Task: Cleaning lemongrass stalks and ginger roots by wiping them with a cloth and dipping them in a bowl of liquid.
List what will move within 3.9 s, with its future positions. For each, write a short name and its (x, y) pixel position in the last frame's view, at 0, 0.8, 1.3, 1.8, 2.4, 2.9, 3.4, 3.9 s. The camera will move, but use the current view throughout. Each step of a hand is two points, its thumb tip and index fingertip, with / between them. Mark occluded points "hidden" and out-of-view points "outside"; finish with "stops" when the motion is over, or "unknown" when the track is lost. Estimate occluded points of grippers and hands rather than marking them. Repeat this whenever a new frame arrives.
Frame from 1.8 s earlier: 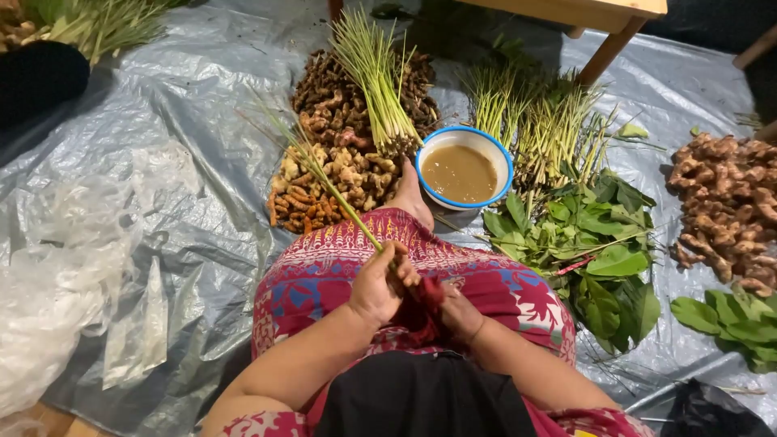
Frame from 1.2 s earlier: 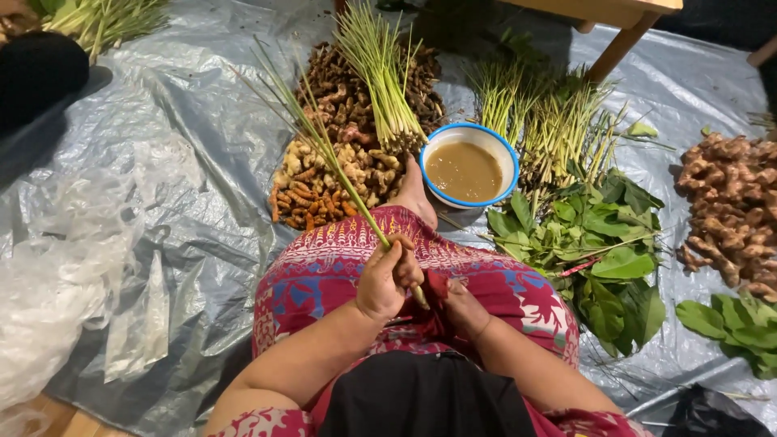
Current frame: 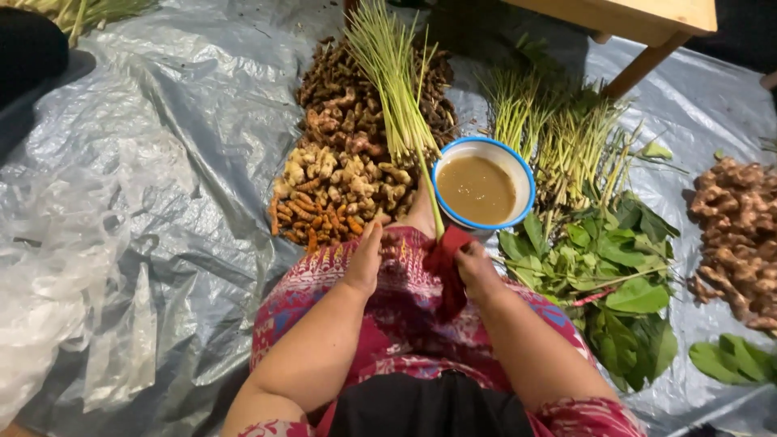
single lemongrass stalk: (421, 152) (407, 100) hidden hidden hidden hidden hidden hidden
red cloth: (448, 267) (412, 143) (451, 189) (515, 273) (533, 273) (559, 294) (577, 253) (533, 232)
left hand: (383, 219)/(394, 214) (374, 217)/(382, 215) (375, 221)/(385, 220) (392, 235)/(397, 230) (412, 281)/(412, 271) (414, 252)/(415, 243) (539, 279)/(567, 231) (521, 209)/(557, 201)
right hand: (443, 244)/(440, 246) (408, 142)/(419, 154) (451, 187)/(461, 191) (514, 270)/(511, 271) (525, 280)/(520, 266) (563, 297)/(552, 286) (560, 264)/(563, 252) (616, 340)/(625, 335)

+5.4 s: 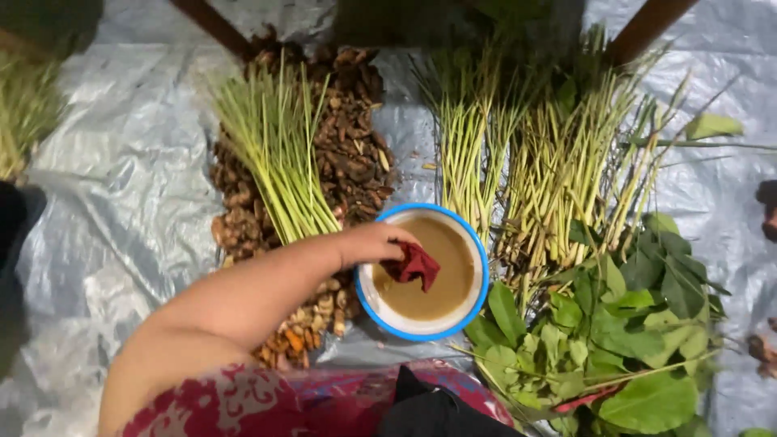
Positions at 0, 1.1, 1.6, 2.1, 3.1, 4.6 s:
red cloth: (414, 263) (399, 190) (353, 203) stops
bundle of lemongrass stalks: (283, 164) (283, 164) (283, 164) (195, 179) (197, 184) (137, 82)
left hand: (400, 261)/(420, 254) (179, 271)/(189, 265) (247, 229)/(250, 242) (271, 227)/(262, 230) (269, 232)/(275, 236) (258, 193)/(256, 161)

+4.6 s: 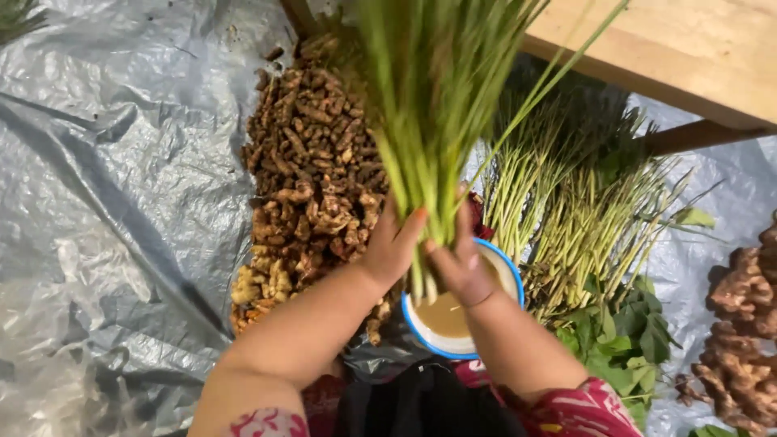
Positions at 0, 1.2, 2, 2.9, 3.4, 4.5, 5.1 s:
red cloth: (478, 221) (478, 221) (478, 221) (478, 221) (478, 221) (440, 198) outside
bundle of lemongrass stalks: (431, 127) outside outside (565, 35) (565, 35) hidden hidden
left hand: (429, 211)/(411, 173) outside outside (398, 76)/(419, 62) (264, 329)/(272, 319) (261, 404)/(255, 406) outside
right hand: (421, 241)/(453, 186) (534, 19)/outside (603, 32)/(590, 10) (635, 28)/(629, 2) (626, 65)/(612, 26) (461, 203)/(459, 202) (585, 361)/(571, 350)

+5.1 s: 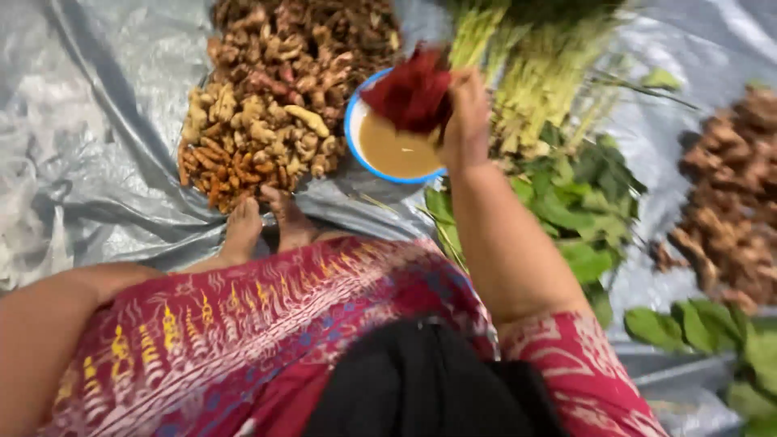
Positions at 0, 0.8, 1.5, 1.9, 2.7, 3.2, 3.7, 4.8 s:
red cloth: (410, 95) (529, 294) (427, 216) (415, 209) (408, 211) (410, 219) (385, 218) (346, 215)
knobby ginger root: hidden hidden hidden hidden (287, 106) (287, 106) (287, 110) (328, 223)
left hand: (217, 231)/(206, 239) (200, 195)/(199, 185) (308, 180)/(312, 172) (293, 132)/(279, 107) (300, 130)/(292, 111) (306, 131)/(302, 111) (295, 118)/(289, 105) (335, 198)/(351, 218)
right hand: (458, 78)/(451, 76) (570, 256)/(563, 262) (474, 200)/(465, 208) (450, 196)/(442, 200) (444, 198)/(440, 200) (440, 205)/(431, 206) (417, 203)/(413, 200) (364, 238)/(353, 213)

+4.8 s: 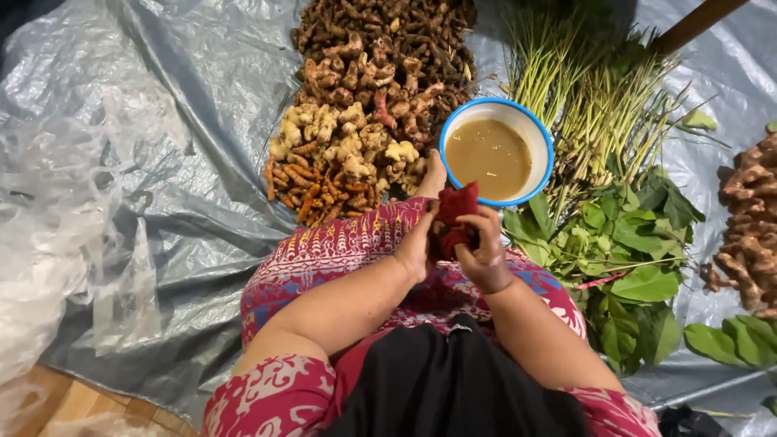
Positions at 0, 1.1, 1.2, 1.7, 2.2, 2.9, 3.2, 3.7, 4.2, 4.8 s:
red cloth: (456, 216) (465, 223) (466, 220) (495, 213) (469, 243) (459, 237) (478, 224) (491, 209) (478, 224) (461, 230)
knobby ginger root: (437, 225) (433, 219) (434, 217) (433, 212) (433, 228) (439, 217) (457, 205) (456, 216) (463, 236) (451, 249)
left hand: (436, 198)/(447, 219) (440, 213)/(432, 204) (439, 210)/(432, 202) (409, 189)/(415, 206) (450, 226)/(445, 179) (430, 200)/(437, 189) (464, 223)/(454, 196) (468, 228)/(459, 224) (473, 255)/(461, 235) (463, 262)/(448, 251)
right hand: (461, 242)/(459, 214) (463, 228)/(460, 217) (464, 227)/(461, 213) (521, 205)/(507, 193) (477, 231)/(465, 228) (465, 237)/(460, 206) (482, 232)/(480, 219) (477, 222)/(483, 197) (480, 226)/(473, 218) (458, 250)/(454, 222)

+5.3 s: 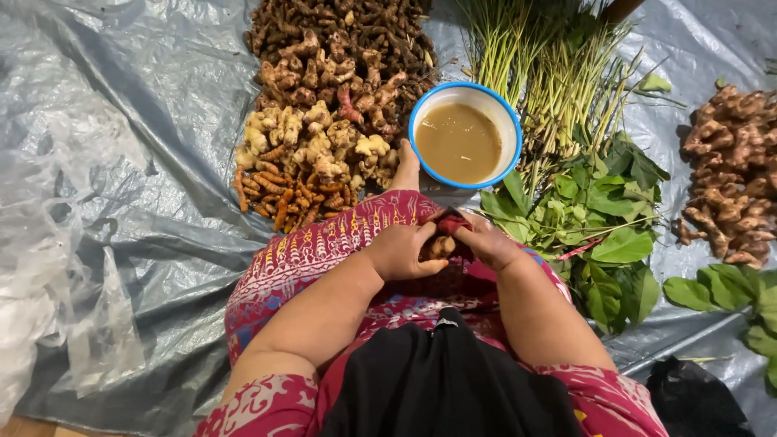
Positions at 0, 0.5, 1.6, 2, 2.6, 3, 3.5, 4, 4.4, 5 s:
red cloth: (453, 226) (449, 225) (452, 216) (473, 210) (465, 219) (469, 231) (457, 248) (437, 242) (456, 217) (448, 230)
knobby ginger root: (438, 245) (423, 237) (430, 257) (439, 223) (446, 228) (442, 214) (424, 211) (413, 220) (421, 226) (425, 234)
left hand: (441, 268)/(426, 241) (413, 202)/(419, 206) (438, 227)/(445, 238) (439, 245)/(438, 200) (431, 251)/(447, 208) (423, 236)/(434, 189) (415, 230)/(427, 182) (396, 235)/(417, 196) (417, 249)/(416, 230) (405, 253)/(412, 231)
right hand: (444, 227)/(439, 226) (444, 235)/(438, 216) (450, 225)/(448, 209) (464, 196)/(470, 188) (460, 205)/(455, 196) (465, 206)/(462, 199) (459, 217)/(436, 209) (424, 236)/(422, 224) (451, 225)/(452, 197) (444, 214)/(436, 215)

